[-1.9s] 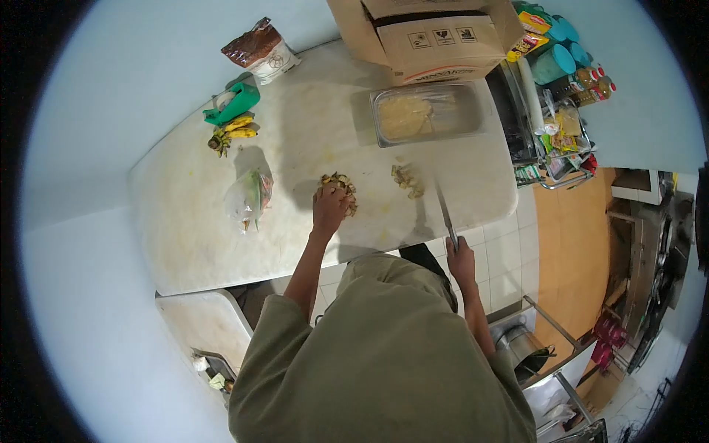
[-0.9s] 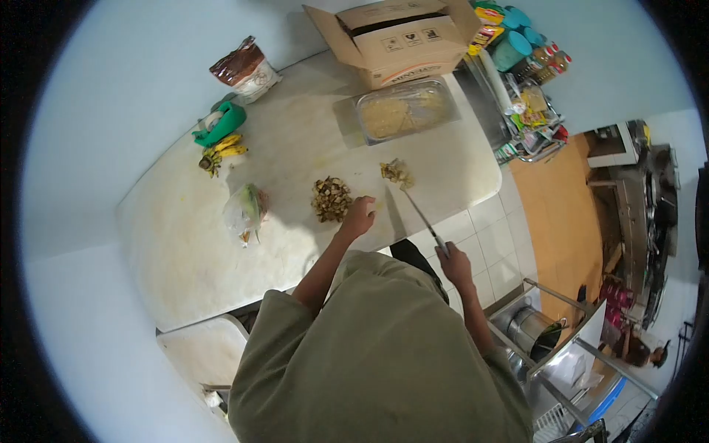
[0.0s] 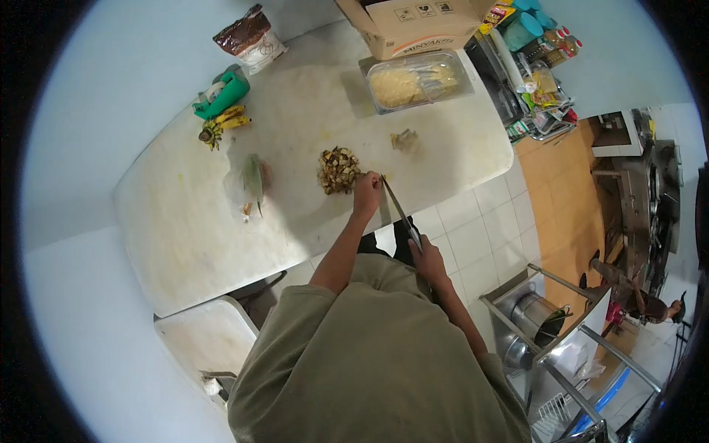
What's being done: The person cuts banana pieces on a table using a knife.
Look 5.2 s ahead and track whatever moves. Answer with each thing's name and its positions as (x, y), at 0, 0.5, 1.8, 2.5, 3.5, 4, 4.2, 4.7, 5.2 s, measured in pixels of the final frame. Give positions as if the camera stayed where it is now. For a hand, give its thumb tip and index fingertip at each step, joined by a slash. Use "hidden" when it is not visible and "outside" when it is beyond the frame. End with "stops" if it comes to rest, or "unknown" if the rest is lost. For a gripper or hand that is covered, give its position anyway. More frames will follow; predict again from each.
large kitchen knife: (402, 215) (398, 206) (417, 200) (443, 209) (472, 170) (474, 173) (475, 172) (474, 183) (468, 186)
small banana piece: (381, 177) (379, 178) (382, 174) (402, 153) hidden hidden hidden hidden hidden
left hand: (380, 183)/(378, 179) (377, 182)/(377, 180) (380, 176)/(381, 173) (406, 159)/(397, 152) (350, 152)/(345, 148) (346, 154)/(345, 153) (348, 157)/(347, 156) (353, 162)/(352, 158) (385, 161)/(383, 159)
right hand: (412, 241)/(420, 245) (407, 233)/(416, 236) (430, 225)/(440, 225) (453, 238)/(461, 245) (476, 195)/(479, 207) (475, 195)/(475, 207) (475, 196)/(475, 208) (472, 210)/(473, 221) (467, 214)/(470, 223)

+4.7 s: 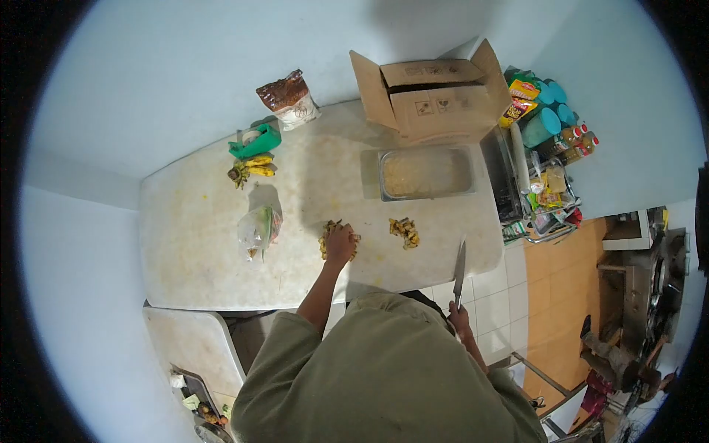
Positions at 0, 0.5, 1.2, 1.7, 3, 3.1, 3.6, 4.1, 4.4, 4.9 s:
large kitchen knife: (460, 276) (450, 279) (390, 275) (382, 276) (384, 280) (384, 271) (407, 264) (434, 271) (442, 264) (442, 247)
left hand: (351, 237)/(351, 234) (380, 242)/(379, 240) (373, 247)/(371, 244) (370, 251)/(371, 248) (371, 250)/(369, 249) (369, 250)/(369, 247) (391, 247)/(389, 238) (398, 242)/(397, 237) (400, 248)/(400, 244) (386, 229)/(386, 222)
right hand: (451, 300)/(450, 310) (442, 304)/(444, 313) (391, 300)/(399, 307) (385, 300)/(393, 306) (387, 304)/(397, 309) (389, 294)/(399, 299) (410, 292)/(415, 299) (439, 290)/(442, 299) (450, 282)/(457, 289) (446, 267)/(453, 273)

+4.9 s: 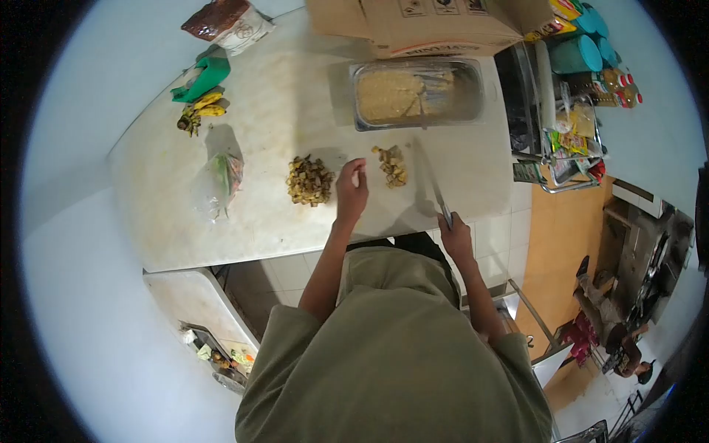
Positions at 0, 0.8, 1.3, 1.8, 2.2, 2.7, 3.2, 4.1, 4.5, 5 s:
large kitchen knife: (436, 189) (409, 249) (399, 283) (402, 290) (431, 274) (465, 252) (460, 238) (434, 216) (447, 231) (439, 243)
left hand: (363, 170)/(363, 162) (282, 187)/(281, 186) (352, 169)/(351, 160) (338, 180)/(339, 169) (337, 184)/(331, 177) (354, 170)/(352, 166) (333, 192)/(333, 186) (367, 179)/(368, 174) (331, 198)/(327, 189) (341, 192)/(337, 190)
right hand: (440, 216)/(448, 223) (401, 275)/(404, 286) (384, 307)/(384, 316) (387, 311)/(384, 318) (421, 298)/(421, 306) (462, 280)/(464, 287) (461, 268)/(465, 273) (439, 239)/(447, 241) (450, 258)/(457, 260) (442, 266)/(449, 268)

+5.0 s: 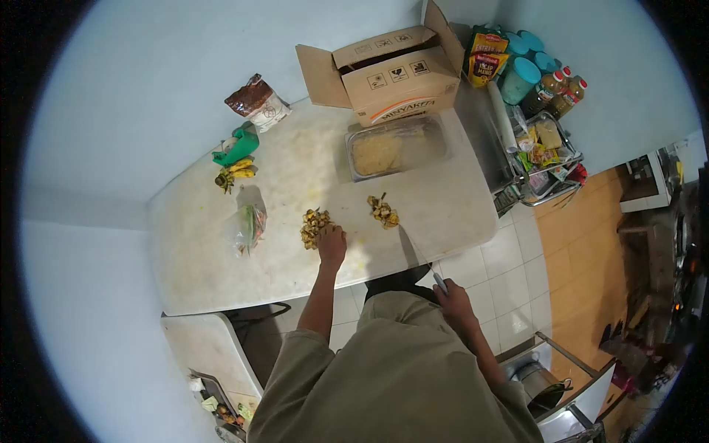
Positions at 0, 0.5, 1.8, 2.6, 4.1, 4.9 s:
large kitchen knife: (430, 266) (429, 268) (423, 279) (418, 269) (410, 249) (408, 306)
left hand: (344, 234)/(340, 232) (366, 217)/(366, 211) (349, 222)/(347, 224) (347, 240)/(350, 238) (328, 249)/(327, 238) (322, 223)/(325, 221)
right hand: (436, 286)/(445, 291) (435, 289)/(443, 294) (420, 304)/(427, 312) (411, 292)/(418, 302) (420, 264)/(427, 262) (406, 330)/(410, 330)

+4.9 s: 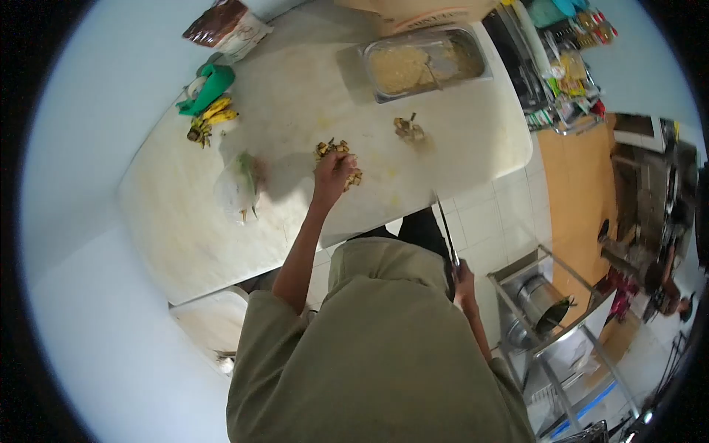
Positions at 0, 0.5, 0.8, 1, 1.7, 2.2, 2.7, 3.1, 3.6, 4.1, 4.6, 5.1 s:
large kitchen knife: (449, 238) (456, 223) (443, 215) (428, 208) (403, 205) (398, 204) (401, 208) (418, 187) (437, 195) (419, 204) (426, 207) (420, 201)
small banana piece: hidden (404, 138) (384, 165) (380, 167) (378, 168) (378, 169) (379, 171) (377, 172) (400, 146) hidden hidden hidden
small banana piece: hidden hidden hidden hidden hidden hidden hidden hidden hidden hidden (377, 165) (391, 168)
left hand: (348, 159)/(349, 155) (399, 139)/(404, 136) (384, 168)/(382, 162) (380, 171)/(376, 167) (379, 172)/(376, 169) (379, 173)/(376, 170) (380, 173)/(376, 170) (378, 173)/(374, 171) (397, 163)/(397, 153) (360, 191)/(356, 180) (374, 170)/(373, 166) (388, 173)/(387, 168)
right hand: (452, 265)/(453, 264) (460, 257)/(465, 257) (452, 244)/(458, 243) (442, 238)/(449, 238) (417, 236)/(427, 236) (408, 238)/(418, 237) (411, 242)/(424, 237) (426, 213)/(437, 216) (441, 225)/(448, 231) (433, 235)/(442, 236) (437, 237)/(445, 236) (432, 230)/(441, 230)

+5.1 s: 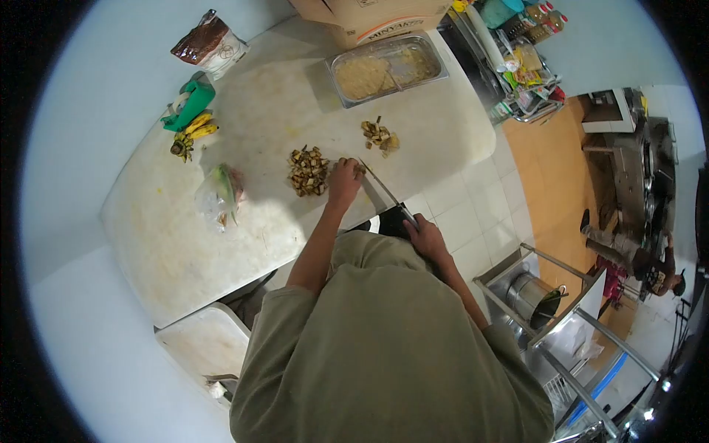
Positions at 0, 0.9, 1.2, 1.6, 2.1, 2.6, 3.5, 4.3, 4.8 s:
large kitchen knife: (391, 196) (385, 189) (384, 188) (384, 189) (386, 194) (380, 194) (410, 184) (385, 192) (387, 195)
small banana piece: (361, 167) (359, 165) (359, 166) (360, 166) (359, 166) (357, 166) (380, 143) hidden hidden
left hand: (359, 172)/(357, 168) (359, 171)/(357, 168) (360, 171)/(357, 168) (359, 170)/(356, 168) (358, 171)/(355, 169) (358, 170)/(355, 166) (381, 148)/(380, 145) (328, 172)/(324, 171) (326, 166)/(322, 160)
right hand: (406, 222)/(415, 222) (403, 216)/(413, 215) (402, 214)/(412, 215) (400, 216)/(409, 216) (403, 220)/(411, 222) (392, 221)/(403, 223) (420, 211)/(429, 217) (403, 221)/(413, 221) (404, 221)/(415, 222)

